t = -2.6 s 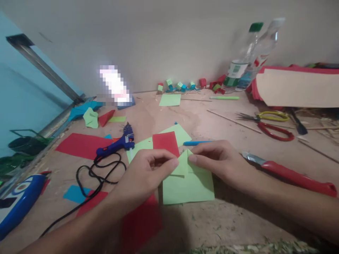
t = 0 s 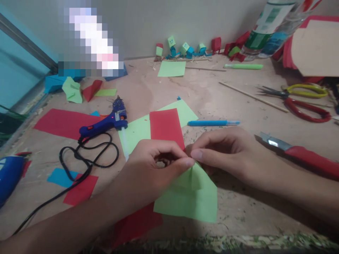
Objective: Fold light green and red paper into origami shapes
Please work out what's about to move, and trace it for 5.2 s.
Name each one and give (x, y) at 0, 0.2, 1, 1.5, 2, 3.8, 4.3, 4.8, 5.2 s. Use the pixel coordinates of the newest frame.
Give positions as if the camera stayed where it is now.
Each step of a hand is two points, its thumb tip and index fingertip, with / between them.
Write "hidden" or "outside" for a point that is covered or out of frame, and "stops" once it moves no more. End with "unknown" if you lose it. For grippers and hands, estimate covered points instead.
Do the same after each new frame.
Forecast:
light green folded paper: (189, 193) (189, 194) (202, 179) (203, 172) (206, 173) (197, 173) (192, 166) stops
left hand: (193, 158)/(190, 171) (192, 160)/(190, 172) (189, 152)/(183, 167) (186, 149)/(178, 164) (187, 153)/(180, 171) (186, 172)/(185, 174) unknown
right hand: (185, 153)/(193, 164) (184, 157)/(195, 167) (194, 142)/(197, 151) (199, 135)/(197, 145) (198, 138)/(198, 150) (197, 159)/(189, 159) (196, 162)/(188, 161) (198, 153)/(187, 154) (198, 150)/(188, 150)

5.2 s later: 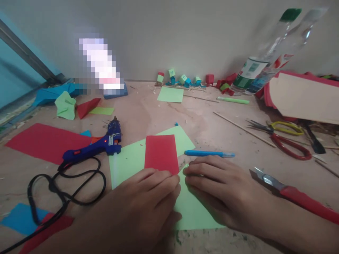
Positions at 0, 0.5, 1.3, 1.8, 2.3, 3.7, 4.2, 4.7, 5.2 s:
light green folded paper: (191, 206) (194, 203) (194, 202) (195, 200) (195, 200) (193, 200) (191, 200) (194, 202) (191, 203)
left hand: (178, 206)/(181, 192) (182, 213)/(185, 191) (183, 215)/(188, 189) (185, 215)/(189, 187) (183, 214)/(189, 188) (183, 212)/(185, 186) (179, 211)/(175, 206) (175, 205)/(185, 190) (174, 202)/(185, 190)
right hand: (195, 186)/(184, 186) (195, 185)/(190, 187) (197, 183)/(190, 186) (196, 182)/(189, 184) (196, 182)/(190, 186) (195, 184)/(189, 186) (197, 185)/(191, 187) (208, 181)/(186, 177) (202, 188)/(186, 184)

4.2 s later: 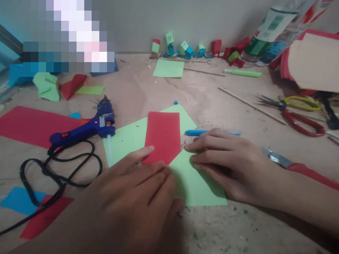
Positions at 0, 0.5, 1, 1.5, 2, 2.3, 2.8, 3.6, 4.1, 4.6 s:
light green folded paper: (193, 181) (196, 183) (193, 183) (191, 183) (193, 182) (194, 181) (195, 180) (184, 178) (187, 178) (182, 180)
left hand: (180, 192)/(176, 186) (176, 185)/(186, 171) (175, 183)/(186, 171) (179, 186)/(186, 172) (183, 184)/(185, 168) (188, 190)/(190, 160) (187, 184)/(190, 156) (167, 173)/(182, 152) (167, 177)/(181, 161) (171, 176)/(183, 155)
right hand: (199, 166)/(193, 168) (212, 162)/(188, 159) (205, 169)/(188, 166) (200, 172)/(187, 169) (205, 169)/(188, 165) (207, 162)/(188, 156) (219, 162)/(211, 176) (205, 179)/(197, 178) (215, 173)/(199, 182) (204, 173)/(192, 178)

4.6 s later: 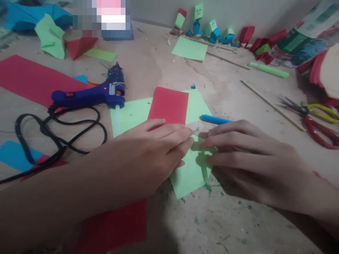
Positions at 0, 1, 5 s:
light green folded paper: (191, 166) (192, 155) (196, 158)
small red paper rectangle: (169, 108) (148, 113) (146, 114)
left hand: (180, 161)/(194, 142) (176, 157)/(183, 155) unknown
right hand: (217, 163)/(203, 166) (209, 169)/(198, 157) (216, 146)/(198, 139)

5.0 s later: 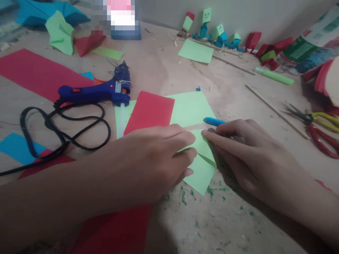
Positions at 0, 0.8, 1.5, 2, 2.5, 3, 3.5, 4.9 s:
light green folded paper: (198, 160) (198, 160) (198, 160) (198, 162) (199, 152) (199, 152) (198, 152) (202, 152)
right hand: (220, 150)/(201, 141) (230, 158)/(209, 165) (230, 158)/(211, 167) (229, 152)/(204, 146) (228, 144)/(213, 142) (222, 150)/(217, 155) (218, 162)/(213, 145) (223, 148)/(211, 134)

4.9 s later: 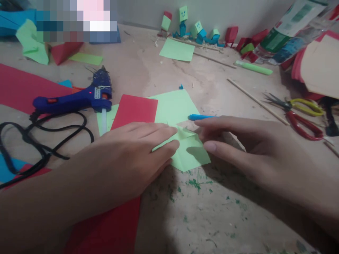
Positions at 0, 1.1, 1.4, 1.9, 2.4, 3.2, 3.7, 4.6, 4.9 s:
light green folded paper: (186, 148) (179, 149) (179, 149) (176, 148) (177, 148) (178, 148) (179, 148) (179, 154) (178, 155)
left hand: (165, 157)/(177, 148) (171, 158)/(177, 145) (170, 159)/(174, 149) (168, 153)/(175, 148) (168, 153)/(176, 150) (165, 156)/(173, 151) (163, 156)/(171, 153) (171, 158)/(182, 140) (173, 159)/(181, 141)
right hand: (204, 142)/(192, 130) (199, 160)/(189, 156) (196, 155)/(192, 156) (191, 170)/(184, 155) (188, 174)/(181, 155) (211, 144)/(195, 145) (206, 145)/(192, 144) (202, 158)/(184, 155) (200, 160)/(183, 156)

